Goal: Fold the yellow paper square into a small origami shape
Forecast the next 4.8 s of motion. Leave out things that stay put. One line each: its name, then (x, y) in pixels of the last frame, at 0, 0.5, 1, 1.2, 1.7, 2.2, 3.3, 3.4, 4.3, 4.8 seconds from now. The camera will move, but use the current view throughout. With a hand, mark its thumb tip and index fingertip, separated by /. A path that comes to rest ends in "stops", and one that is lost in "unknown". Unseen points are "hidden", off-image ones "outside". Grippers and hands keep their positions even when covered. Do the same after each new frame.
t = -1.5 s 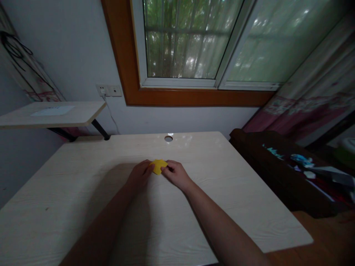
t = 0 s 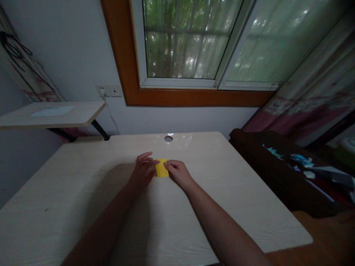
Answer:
yellow origami paper: (161, 168) (159, 166) (155, 165) (155, 165) (156, 162) (156, 163) (156, 167) stops
left hand: (155, 169)/(158, 163) (154, 167)/(154, 167) (152, 163)/(150, 159) (152, 163)/(148, 151) (153, 166)/(152, 160) (152, 164)/(152, 162) (154, 166)/(154, 166) (154, 166)/(155, 166) (155, 168)/(155, 169) (156, 168)/(155, 169)
right hand: (165, 164)/(165, 172) (166, 162)/(165, 171) (161, 171)/(162, 159) (160, 172)/(160, 163) (163, 167)/(161, 159) (163, 166)/(161, 162) (162, 168)/(159, 167) (162, 168)/(159, 167) (161, 170)/(158, 169) (161, 170)/(159, 170)

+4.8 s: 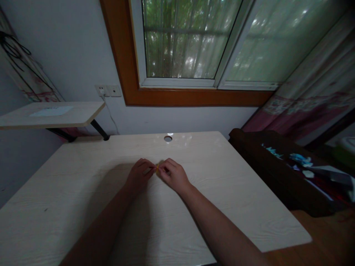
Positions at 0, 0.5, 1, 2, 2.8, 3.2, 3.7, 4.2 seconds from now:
left hand: (155, 168)/(155, 169) (154, 168)/(156, 166) (152, 165)/(153, 164) (156, 170)/(158, 168) (153, 166)/(153, 163) (154, 167)/(154, 162) (152, 165)/(153, 162) (154, 166)/(154, 167)

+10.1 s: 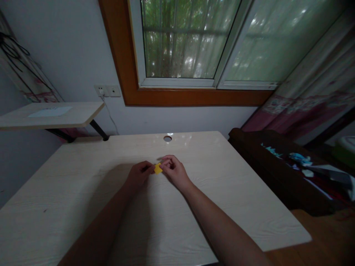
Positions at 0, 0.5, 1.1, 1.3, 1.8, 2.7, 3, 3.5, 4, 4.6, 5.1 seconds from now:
right hand: (162, 166)/(162, 160) (160, 168)/(162, 158) (161, 168)/(162, 160) (161, 166)/(164, 159) (163, 164)/(163, 159) (162, 165)/(163, 159) (160, 167)/(161, 161) (159, 169)/(158, 168) (159, 168)/(159, 170) (162, 164)/(160, 165) (160, 168)/(159, 168)

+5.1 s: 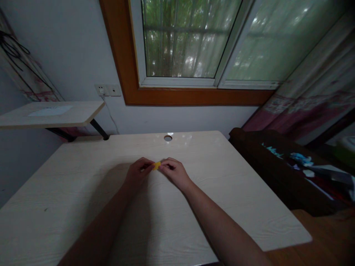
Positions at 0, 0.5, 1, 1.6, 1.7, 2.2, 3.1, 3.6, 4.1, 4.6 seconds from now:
left hand: (154, 166)/(154, 166) (154, 167)/(154, 162) (156, 169)/(155, 167) (156, 169)/(156, 168) (156, 168)/(156, 168) (156, 169)/(156, 172) (155, 168)/(156, 173) (158, 172)/(157, 174) (158, 171)/(157, 174) (154, 165)/(154, 163)

